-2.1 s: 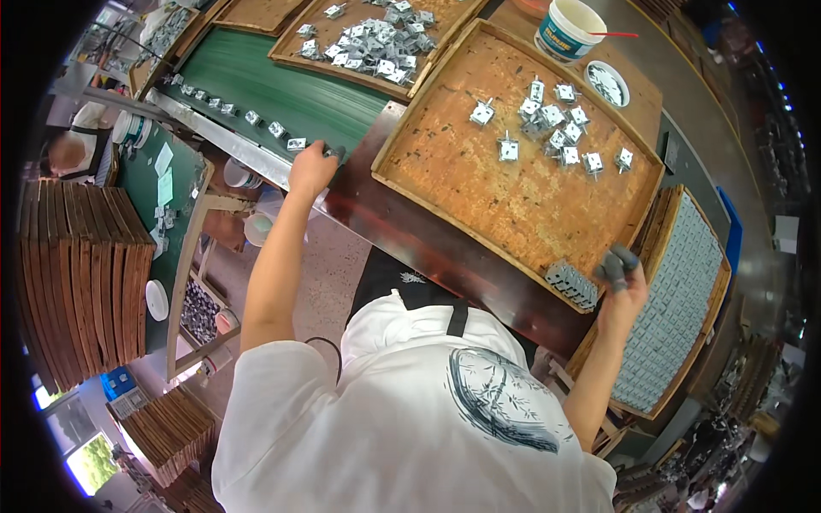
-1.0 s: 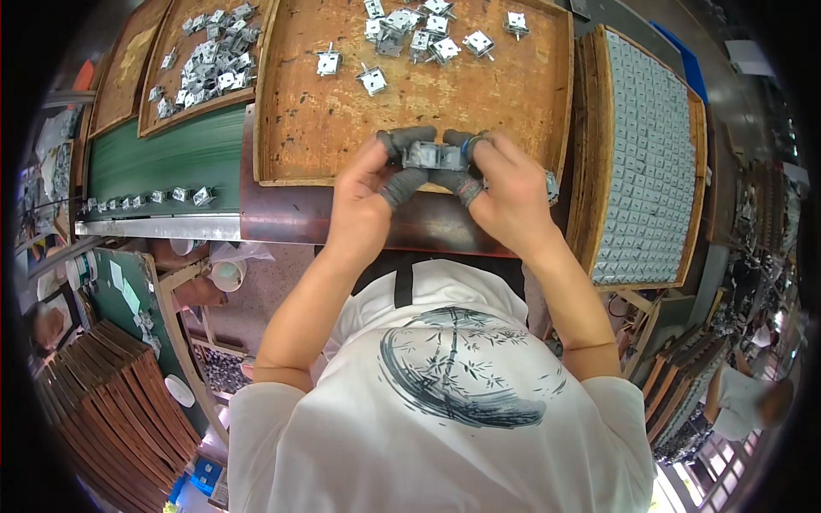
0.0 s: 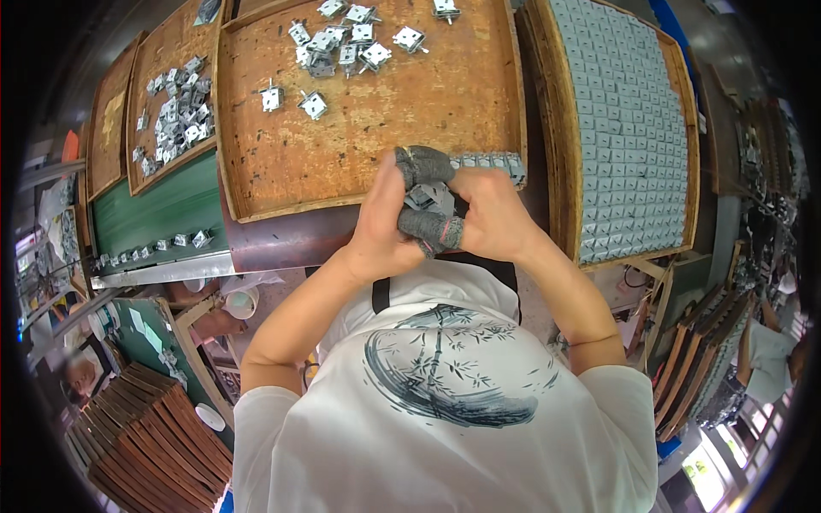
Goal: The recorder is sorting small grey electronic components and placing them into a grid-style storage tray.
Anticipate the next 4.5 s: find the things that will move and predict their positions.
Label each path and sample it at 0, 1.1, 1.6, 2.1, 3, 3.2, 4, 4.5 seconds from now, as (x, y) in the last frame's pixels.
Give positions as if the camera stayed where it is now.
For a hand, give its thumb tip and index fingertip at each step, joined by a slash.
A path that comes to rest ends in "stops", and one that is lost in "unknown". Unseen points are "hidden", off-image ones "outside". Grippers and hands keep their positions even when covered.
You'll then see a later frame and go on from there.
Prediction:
silver timer mechanism: (427, 199) (429, 174) (435, 167) stops
grey square metal cover: (434, 198) (431, 170) (435, 164) (436, 170) stops
silver timer mechanism: (313, 105) (313, 105) (313, 105) (316, 109) (349, 185) (370, 199) (413, 220) (401, 178)
grey square metal cover: hidden (700, 130) (686, 99) (656, 112) (417, 184) (406, 199) (417, 220) (403, 178)
left hand: (444, 228)/(435, 160) (403, 188)/(428, 162) (402, 186)/(425, 159) (324, 124)/(315, 101) (359, 198)/(355, 166) (375, 214)/(377, 180) (419, 240)/(409, 188) (406, 196)/(412, 152)
right hand: (426, 222)/(441, 197) (699, 121)/(693, 117) (673, 82)/(680, 93) (657, 110)/(654, 93) (415, 201)/(421, 170) (421, 208)/(421, 181) (408, 233)/(425, 210) (488, 192)/(489, 176)

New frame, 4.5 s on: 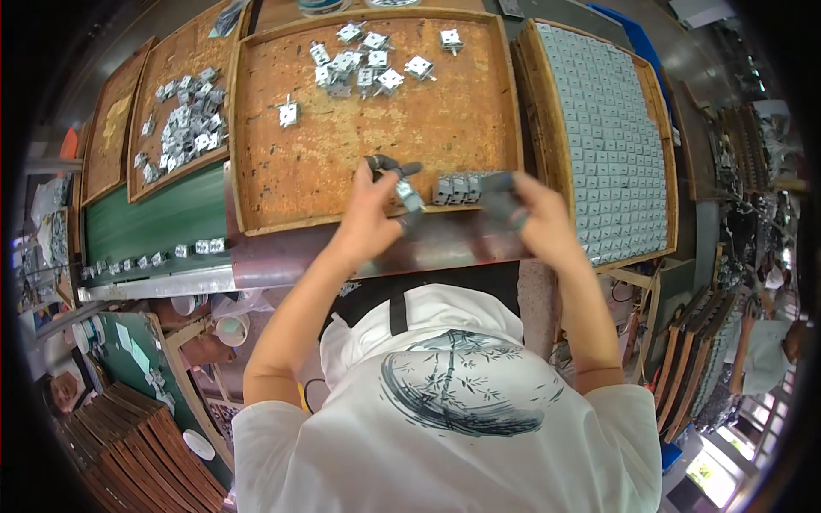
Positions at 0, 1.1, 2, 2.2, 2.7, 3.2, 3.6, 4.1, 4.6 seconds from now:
silver timer mechanism: (408, 195) (428, 192) stops
grey square metal cover: (410, 195) (428, 190) stops
silver timer mechanism: (289, 114) (284, 122) (359, 187) (374, 202) (407, 205) (416, 212) (438, 216) (440, 222) (380, 187)
grey square metal cover: hidden (659, 118) (441, 168) (429, 198) (423, 204) (423, 214) (441, 218) (443, 223) (383, 187)
left hand: (411, 214)/(418, 171) (298, 124)/(272, 117) (372, 201)/(355, 167) (385, 221)/(378, 183) (407, 227)/(408, 184) (411, 232)/(407, 182) (448, 242)/(436, 187) (461, 248)/(447, 182) (383, 207)/(385, 167)
right hand: (491, 203)/(489, 191) (658, 108)/(659, 107) (440, 187)/(438, 152) (431, 217)/(432, 187) (435, 214)/(441, 202) (428, 227)/(443, 209) (432, 244)/(441, 212) (435, 249)/(450, 226) (577, 164)/(567, 160)

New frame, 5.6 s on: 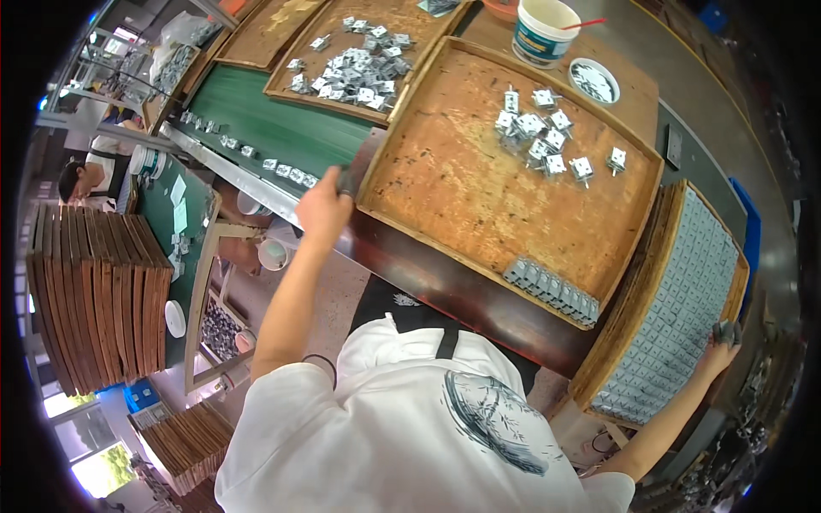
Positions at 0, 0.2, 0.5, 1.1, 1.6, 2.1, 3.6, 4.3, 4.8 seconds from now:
silver timer mechanism: (326, 185) (326, 185) (359, 195) (494, 290) (513, 283) (530, 309) (501, 261) stops
grey square metal cover: (725, 332) (696, 312) (622, 273) (510, 294) (518, 285) (527, 309) (502, 258) stops
silver timer mechanism: hidden hidden hidden (509, 139) (509, 139) (509, 139) (500, 144) (460, 223) (473, 263)
grey square metal cover: hidden hidden hidden hidden hidden hidden (649, 314) (516, 258) (490, 272)
left hand: (348, 191)/(345, 173) (327, 196)/(323, 176) (365, 202)/(365, 178) (484, 303)/(504, 278) (493, 311)/(522, 270) (511, 328)/(548, 296) (499, 148)/(490, 129) (466, 235)/(470, 213) (452, 273)/(476, 251)
right hand: (727, 329)/(728, 325) (699, 313)/(704, 300) (614, 276)/(626, 258) (517, 313)/(530, 301) (522, 308)/(534, 299) (517, 325)/(533, 313) (652, 308)/(658, 296) (512, 263)/(521, 240) (497, 286)/(506, 272)

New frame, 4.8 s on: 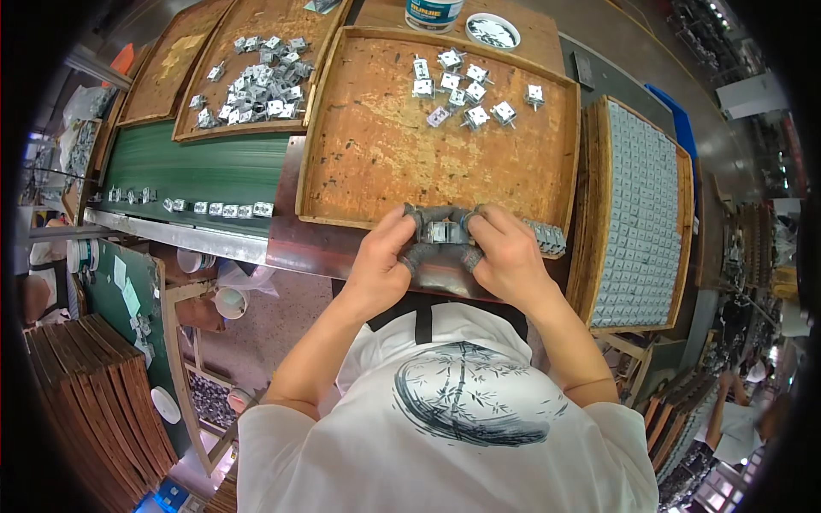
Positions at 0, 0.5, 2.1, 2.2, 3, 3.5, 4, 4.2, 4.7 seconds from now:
silver timer mechanism: (436, 232) (439, 231) (472, 271) (438, 236) (446, 224) (446, 224) (446, 224) hidden hidden
grey square metal cover: (457, 233) (459, 245) (474, 273) (440, 236) (446, 221) (446, 221) (446, 221) hidden hidden
silver timer mechanism: (263, 209) (263, 209) (263, 209) (263, 209) (261, 209) (261, 209) (386, 202) (444, 220) (465, 224)
grey square metal cover: hidden hidden hidden hidden hidden (668, 230) (496, 221) (477, 227) (476, 226)
left hand: (419, 249)/(435, 219) (432, 243)/(436, 221) (455, 292)/(469, 261) (423, 250)/(431, 226) (416, 234)/(430, 200) (261, 214)/(255, 204) (372, 211)/(375, 180) (439, 239)/(439, 200) (470, 243)/(474, 211)
right hand: (467, 245)/(472, 228) (468, 258)/(476, 247) (471, 285)/(482, 269) (544, 254)/(547, 242) (670, 235)/(670, 235) (669, 231)/(671, 219) (496, 231)/(496, 210) (485, 242)/(496, 217) (498, 242)/(505, 230)

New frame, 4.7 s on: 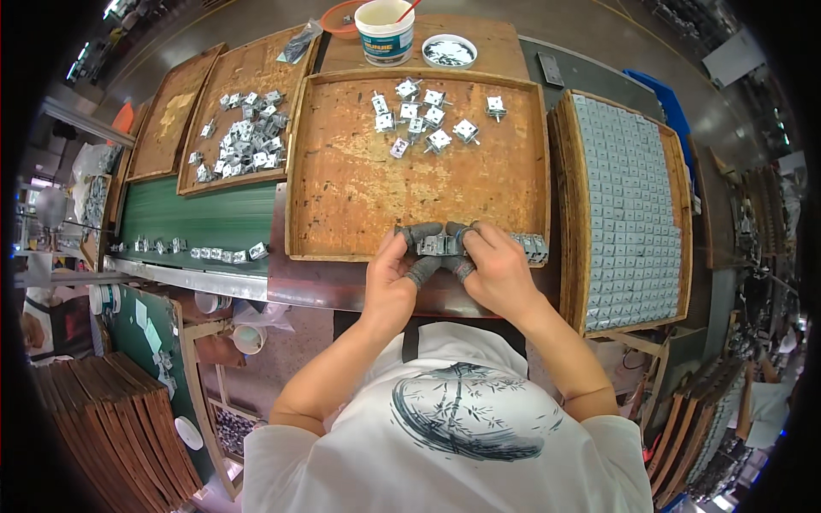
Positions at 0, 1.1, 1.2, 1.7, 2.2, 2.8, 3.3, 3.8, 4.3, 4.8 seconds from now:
silver timer mechanism: (432, 245) (483, 266) (442, 249) (412, 245) (412, 245) (412, 245) (412, 245) (412, 245) (412, 245) hidden
grey square metal cover: (449, 245) (482, 269) (440, 251) (412, 243) (412, 243) (412, 243) (412, 243) (412, 243) (412, 243) hidden
silver timer mechanism: hidden hidden hidden hidden hidden (287, 214) (429, 236) (456, 239) (464, 252) (470, 282)
grey square metal cover: hidden hidden hidden hidden (679, 227) (542, 221) (459, 242) (472, 244) (467, 254) (472, 283)
left hand: (436, 263)/(436, 232) (478, 284)/(487, 236) (446, 265)/(449, 225) (353, 247)/(369, 228) (313, 226)/(305, 212) (278, 213)/(279, 200) (426, 249)/(427, 216) (461, 252)/(463, 219) (457, 273)/(466, 219) (459, 296)/(471, 261)
right hand: (466, 258)/(468, 245) (499, 276)/(512, 265) (553, 256)/(563, 252) (671, 224)/(673, 226) (681, 221)/(679, 215) (534, 214)/(533, 198) (469, 251)/(476, 231) (489, 257)/(489, 244) (473, 262)/(484, 252) (484, 286)/(499, 276)

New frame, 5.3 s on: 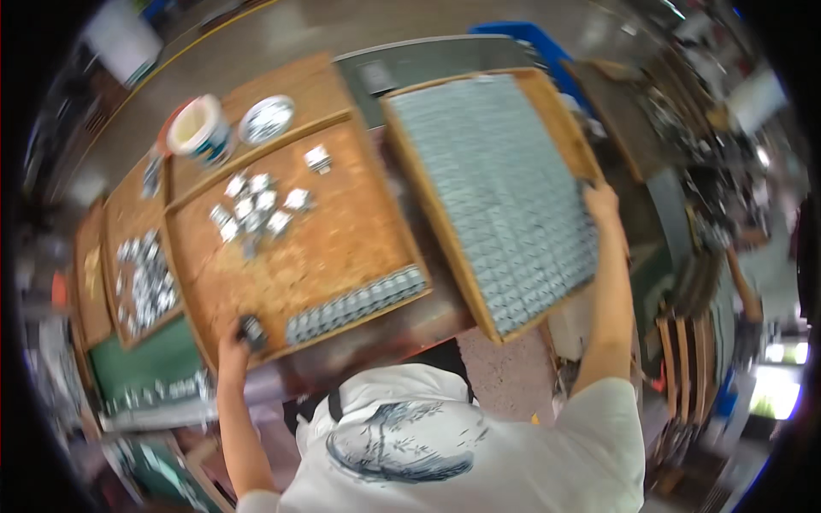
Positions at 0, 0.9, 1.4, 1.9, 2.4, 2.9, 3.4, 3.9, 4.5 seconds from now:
grey square metal cover: hidden (582, 162) (503, 197) (437, 218) (410, 252) (378, 277) (367, 295) (315, 317) (312, 320)
silver timer mechanism: hidden hidden hidden hidden (215, 221) (231, 256) (233, 272) (274, 331) (302, 323)
silver timer mechanism: hidden hidden hidden hidden (215, 225) (232, 256) (229, 265) stops
left hand: (253, 336)/(255, 316) (214, 359)/(194, 359) (171, 312)/(162, 315) (225, 223)/(210, 211) (221, 220)/(214, 202) (229, 261)/(218, 254) (232, 276)/(225, 269) (281, 344)/(270, 318) (310, 347)/(292, 309)
right hand: (586, 182)/(592, 180) (583, 152)/(581, 148) (498, 187)/(499, 180) (432, 209)/(431, 200) (396, 251)/(396, 243) (367, 271)/(365, 260) (354, 293)/(351, 284) (321, 329)/(316, 307) (333, 327)/(321, 316)

